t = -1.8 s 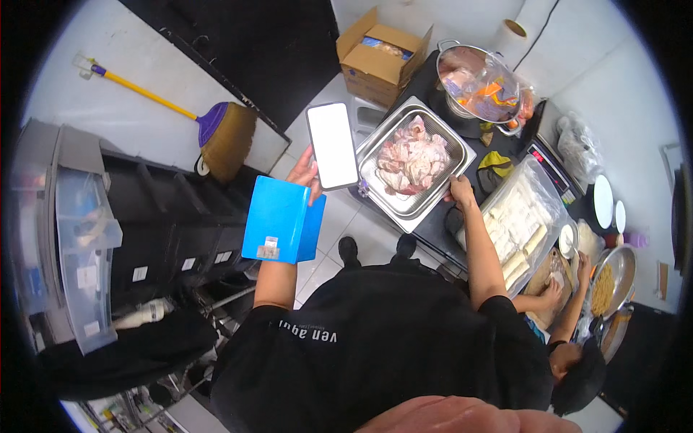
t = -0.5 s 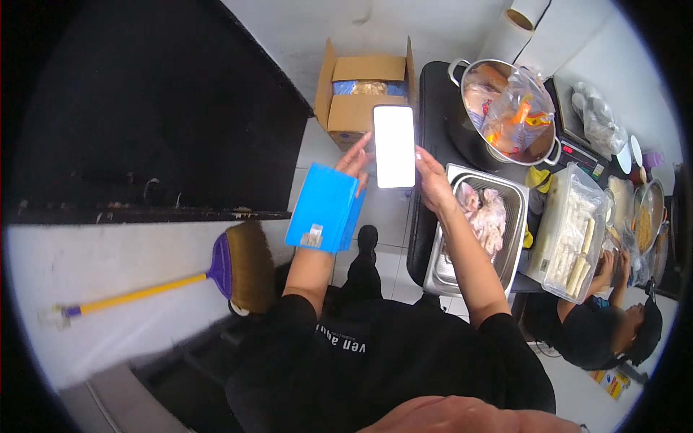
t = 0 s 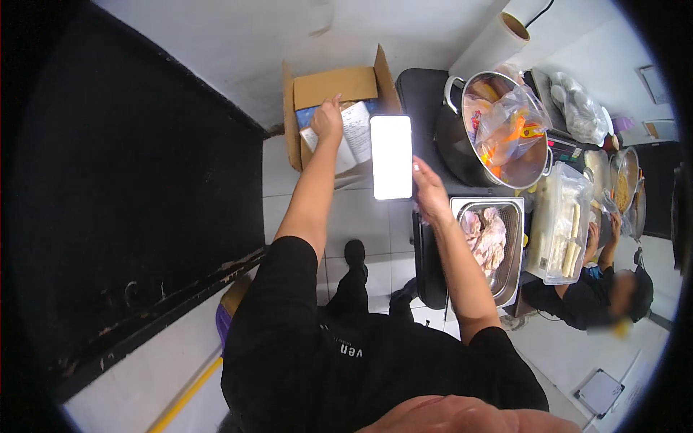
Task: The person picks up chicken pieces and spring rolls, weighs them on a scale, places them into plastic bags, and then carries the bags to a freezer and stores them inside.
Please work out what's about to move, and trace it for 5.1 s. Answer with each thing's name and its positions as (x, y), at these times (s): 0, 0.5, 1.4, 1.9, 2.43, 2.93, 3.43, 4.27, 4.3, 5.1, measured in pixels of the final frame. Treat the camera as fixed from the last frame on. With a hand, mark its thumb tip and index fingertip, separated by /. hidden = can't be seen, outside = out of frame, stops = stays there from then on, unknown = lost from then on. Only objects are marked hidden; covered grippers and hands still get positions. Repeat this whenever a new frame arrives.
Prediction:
smartphone: (392, 157) (359, 140) (367, 138) stops
blue-covered notebook: (339, 139) (325, 138) (335, 136) stops
steel tray of raw chicken: (487, 249) (487, 249) (487, 249) (487, 249) (487, 249) (487, 249) (487, 249) (444, 245) stops
translucent plastic bag of wrapped rolls: (579, 109) (579, 109) (579, 109) (579, 109) (579, 109) (574, 112) (582, 121) (572, 105) (573, 107) (572, 265)
left hand: (339, 96)/(333, 106) (335, 102)/(328, 105) (302, 149)/(287, 142) (371, 234)/(345, 228) (589, 127)/(587, 119) (577, 100)/(572, 92) (605, 122)/(599, 112) (404, 247)/(394, 253) (402, 247)/(391, 252) (404, 243)/(393, 246)
right hand: (412, 166)/(404, 157) (373, 143)/(367, 144) (510, 215)/(498, 206) (573, 250)/(566, 245) (603, 148)/(601, 144) (580, 110)/(579, 100) (578, 95)/(577, 90) (598, 77)/(599, 83) (599, 77)/(599, 83) (630, 217)/(628, 228)

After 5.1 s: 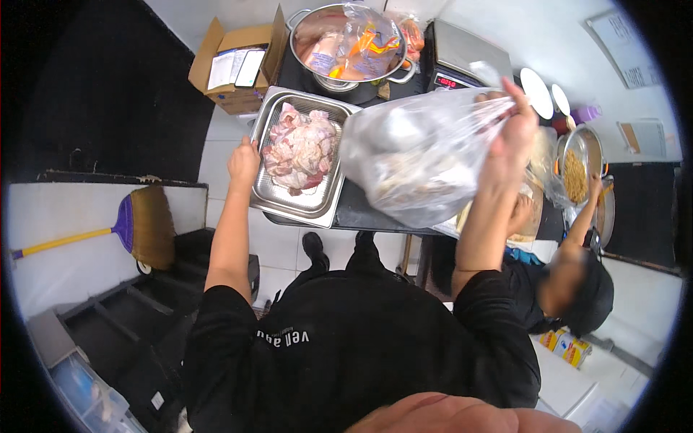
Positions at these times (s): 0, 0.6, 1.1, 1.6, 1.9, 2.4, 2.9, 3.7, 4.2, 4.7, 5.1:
translucent plastic bag of wrapped rolls: (417, 155) (391, 174) (383, 164) (386, 172) (383, 171) (386, 169) (384, 172) (394, 174) (399, 182) (392, 190) (386, 195)
plastic-wrapped food roll: hidden hidden hidden hidden hidden (387, 156) (406, 168) (446, 106) (439, 114) (423, 128) (441, 139)
left hand: (256, 143)/(249, 146) (252, 142)/(245, 146) (249, 145)/(243, 148) (362, 171)/(359, 130) (359, 121)/(362, 121) (370, 109)/(375, 98) (366, 113)/(372, 103) (381, 136)/(390, 125) (402, 160)/(420, 142) (386, 154)/(400, 135) (393, 152)/(407, 134)
right hand: (506, 78)/(511, 99) (448, 120)/(440, 127) (421, 146)/(415, 157) (410, 226)/(414, 215) (383, 173)/(385, 158) (364, 171)/(374, 139) (375, 191)/(377, 148) (421, 90)/(449, 86) (415, 99)/(458, 101) (405, 116)/(427, 106) (371, 194)/(381, 159)

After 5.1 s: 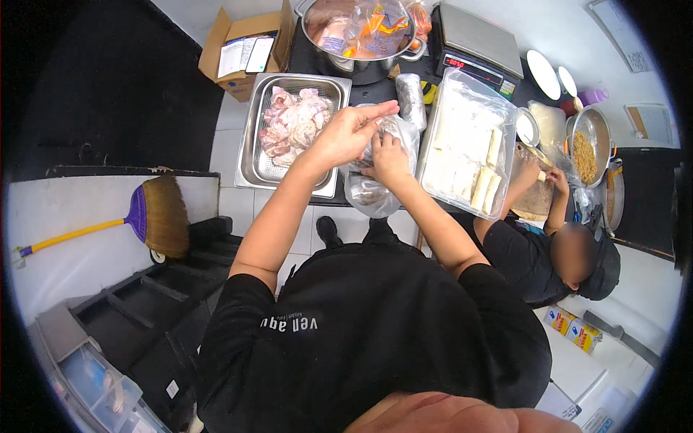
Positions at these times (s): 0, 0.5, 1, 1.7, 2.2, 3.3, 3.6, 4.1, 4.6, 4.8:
translucent plastic bag of wrapped rolls: (377, 165) (375, 162) (380, 163) (385, 169) (374, 163) (464, 159) (485, 125) (438, 113) (465, 52) (490, 36)
plastic-wrapped food roll: (387, 135) (439, 110) (383, 95) (365, 167) stops
plastic-wrapped food roll: hidden hidden hidden hidden (408, 149) hidden hidden hidden (388, 163) (388, 163)
left hand: (379, 121)/(394, 103) (356, 114)/(367, 99) (375, 133)/(390, 116) (374, 129)/(391, 107) (373, 134)/(384, 115) (539, 105)/(504, 122) unknown
right hand: (370, 170)/(378, 134) (430, 111)/(451, 89) (383, 106)/(385, 86) (346, 159)/(343, 143) (399, 162)/(424, 130) (434, 101)/(452, 76) (383, 105)/(383, 95) (442, 121)/(443, 49) outside outside

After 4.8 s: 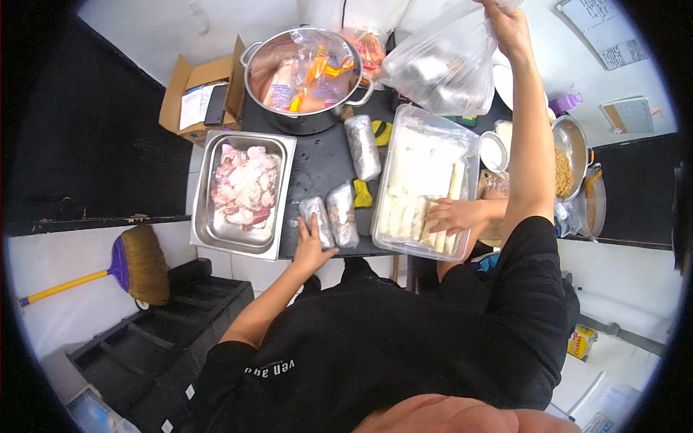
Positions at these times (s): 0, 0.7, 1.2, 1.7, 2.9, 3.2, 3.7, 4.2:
translucent plastic bag of wrapped rolls: (442, 65) (460, 43) (391, 74) (293, 127) (312, 129) (365, 104) (428, 76) (468, 41)
left hand: (335, 252)/(310, 214) (430, 83)/(392, 27) (361, 9)/(344, 7) (197, 43)/(151, 79) (230, 54)/(206, 74) (312, 31)/(298, 39) (443, 50)/(444, 15) (327, 175)/(305, 147)
right hand: (482, 0)/(476, 2) (484, 1)/outside (464, 34)/(470, 24) (476, 80)/(467, 88) (485, 81)/(476, 90) (472, 66)/(479, 57) (402, 49)/(397, 43) (500, 1)/(490, 2)

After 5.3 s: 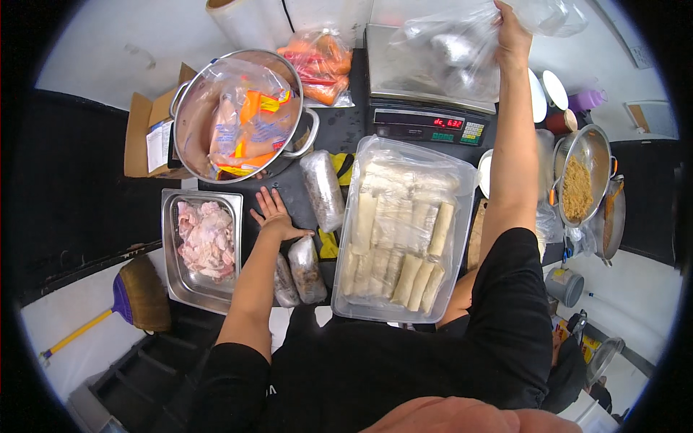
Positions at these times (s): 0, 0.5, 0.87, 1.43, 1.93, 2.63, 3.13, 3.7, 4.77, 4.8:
translucent plastic bag of wrapped rolls: (452, 52) (445, 53) (443, 51) (440, 49) (442, 54) (442, 54) (438, 56) stops
right hand: (498, 6)/(495, 16) (488, 8)/(484, 15) (486, 4)/(479, 9) (482, 2)/(475, 7) (481, 8)/(473, 11) (483, 12)/(478, 12) (478, 12)/(473, 15) (457, 14)/(458, 15) (466, 31)/(497, 13) (467, 29)/(499, 12)

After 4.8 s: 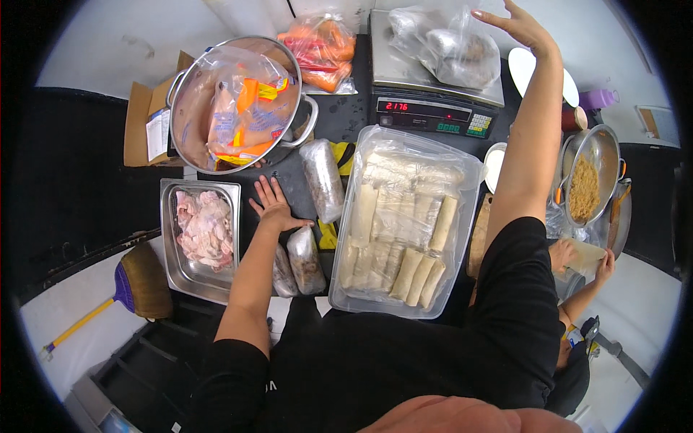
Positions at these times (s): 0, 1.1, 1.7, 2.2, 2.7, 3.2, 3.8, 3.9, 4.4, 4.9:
translucent plastic bag of wrapped rolls: (447, 48) (451, 45) (470, 49) (453, 59) (445, 70) (446, 63) stops
plastic-wrapped food roll: (306, 261) (306, 261) (306, 261) (306, 261) (306, 261) (306, 261) (311, 254) (309, 249) (302, 237) (441, 173)
plastic-wrapped food roll: hidden hidden hidden hidden (477, 20) (389, 133) (262, 224) (262, 215) (275, 194) (270, 199)
right hand: (478, 17)/(512, 2) (475, 3)/(477, 2) (541, 39)/(532, 26) (471, 35)/(462, 32) (476, 29)/(484, 6) (397, 101)/(388, 94) (302, 248)/(335, 212) (300, 245)/(330, 215) (292, 233)/(318, 208) (407, 175)/(461, 98)

